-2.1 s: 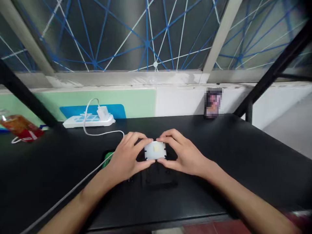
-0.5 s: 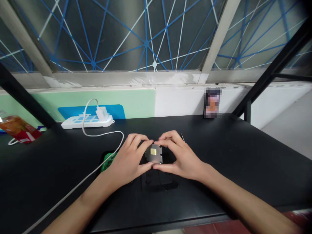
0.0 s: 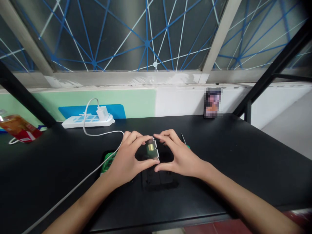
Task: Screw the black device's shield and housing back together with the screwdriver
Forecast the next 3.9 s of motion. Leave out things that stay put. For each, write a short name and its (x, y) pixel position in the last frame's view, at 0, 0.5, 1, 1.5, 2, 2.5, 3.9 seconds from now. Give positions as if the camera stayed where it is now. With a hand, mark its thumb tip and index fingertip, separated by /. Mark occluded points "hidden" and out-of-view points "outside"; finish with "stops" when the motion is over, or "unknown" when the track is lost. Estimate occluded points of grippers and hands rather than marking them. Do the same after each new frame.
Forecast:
left hand: (156, 160)/(154, 140) (160, 168)/(159, 143) (151, 157)/(151, 141) (148, 156)/(148, 142) (149, 156)/(149, 142) (148, 156)/(151, 142) (159, 164)/(159, 142)
right hand: (155, 172)/(153, 135) (155, 165)/(153, 146) (160, 156)/(156, 138) (159, 158)/(156, 139) (160, 158)/(157, 139) (157, 164)/(157, 142) (157, 161)/(156, 142)

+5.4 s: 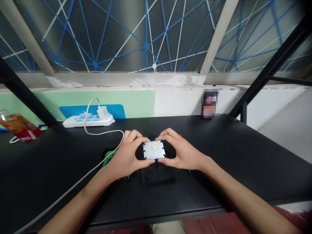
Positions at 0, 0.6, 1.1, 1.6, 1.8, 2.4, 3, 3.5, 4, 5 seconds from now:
silver metal shield plate with yellow pad: (154, 150) (156, 162) (156, 163) (157, 163) (157, 164) (156, 163) (157, 162) (158, 163) (159, 165) (160, 165)
black and yellow screwdriver: hidden (175, 138) (175, 138) (175, 138) (175, 138) (175, 138) (175, 138) (174, 138) (174, 138) (175, 126)
left hand: (152, 158)/(151, 144) (154, 173)/(153, 160) (154, 173)/(153, 161) (156, 173)/(154, 160) (155, 173)/(154, 160) (155, 172)/(153, 160) (157, 172)/(153, 159) (158, 173)/(153, 161) (161, 184)/(157, 162) (157, 200)/(159, 158)
right hand: (160, 161)/(155, 141) (162, 175)/(157, 158) (161, 179)/(155, 158) (162, 178)/(156, 156) (162, 179)/(156, 157) (162, 174)/(156, 157) (160, 163)/(157, 146) (170, 139)/(172, 133) (172, 138)/(170, 133) (178, 124)/(184, 117)

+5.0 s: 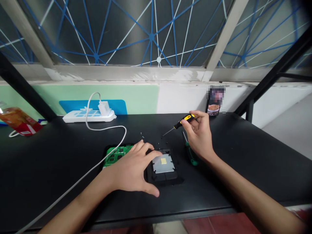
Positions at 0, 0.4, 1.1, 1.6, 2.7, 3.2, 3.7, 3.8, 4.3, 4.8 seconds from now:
black and yellow screwdriver: (180, 124) (182, 127) (179, 132) (179, 132) (180, 132) (179, 132) (179, 133) (179, 132) (177, 135) (167, 133)
left hand: (160, 199)/(162, 156) (158, 194)/(158, 158) (166, 178)/(161, 159) (165, 177)/(161, 159) (169, 184)/(166, 159) (169, 182)/(166, 159) (166, 175)/(166, 159) (166, 174)/(166, 159) (165, 173)/(165, 158) (154, 196)/(157, 150)
right hand: (183, 122)/(190, 114) (189, 117)/(192, 111) (185, 122)/(185, 115) (186, 122)/(185, 115) (187, 122)/(186, 114) (186, 121)/(184, 114) (185, 122)/(184, 112) (184, 122)/(185, 113) (182, 131)/(185, 110) (164, 135)/(161, 118)

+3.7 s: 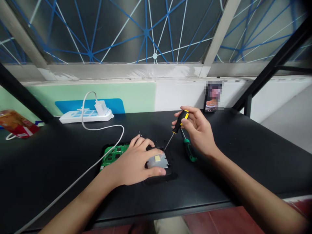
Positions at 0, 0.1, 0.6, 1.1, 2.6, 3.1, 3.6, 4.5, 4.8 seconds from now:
black and yellow screwdriver: (176, 129) (176, 129) (174, 131) (164, 130) (169, 133) (169, 133) (170, 132) (171, 134) (173, 133)
left hand: (165, 172)/(164, 156) (164, 172)/(164, 156) (164, 170)/(163, 155) (153, 193)/(156, 147) (153, 190)/(159, 149) stops
right hand: (182, 118)/(181, 109) (181, 119)/(181, 109) (179, 128)/(181, 106) (161, 132)/(157, 115) (175, 130)/(170, 111) (174, 131)/(171, 112) (174, 129)/(173, 111) (175, 130)/(171, 113) (170, 128)/(173, 112)

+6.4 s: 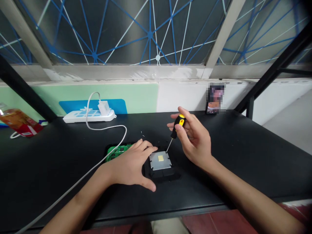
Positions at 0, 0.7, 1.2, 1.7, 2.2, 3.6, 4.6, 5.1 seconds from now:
black and yellow screwdriver: (175, 133) (174, 134) (174, 134) (177, 135) (187, 124) (191, 136) (188, 142) (188, 142)
left hand: (159, 192)/(161, 150) (159, 192)/(161, 151) (158, 191)/(160, 150) (157, 191)/(160, 151) (156, 191)/(160, 151) (162, 188)/(159, 147) (165, 185)/(165, 150) (166, 185)/(164, 149)
right hand: (177, 128)/(179, 108) (172, 131)/(174, 114) (174, 131)/(173, 116) (176, 134)/(179, 115) (191, 120)/(199, 109) (195, 126)/(199, 119) (192, 132)/(194, 125) (192, 133)/(194, 125)

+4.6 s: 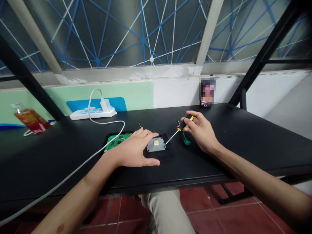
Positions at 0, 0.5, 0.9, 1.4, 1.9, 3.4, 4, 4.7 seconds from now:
left hand: (160, 165)/(160, 136) (160, 165)/(159, 135) (161, 163)/(160, 136) (160, 159)/(158, 144) (160, 159)/(158, 144) (162, 161)/(166, 149) stops

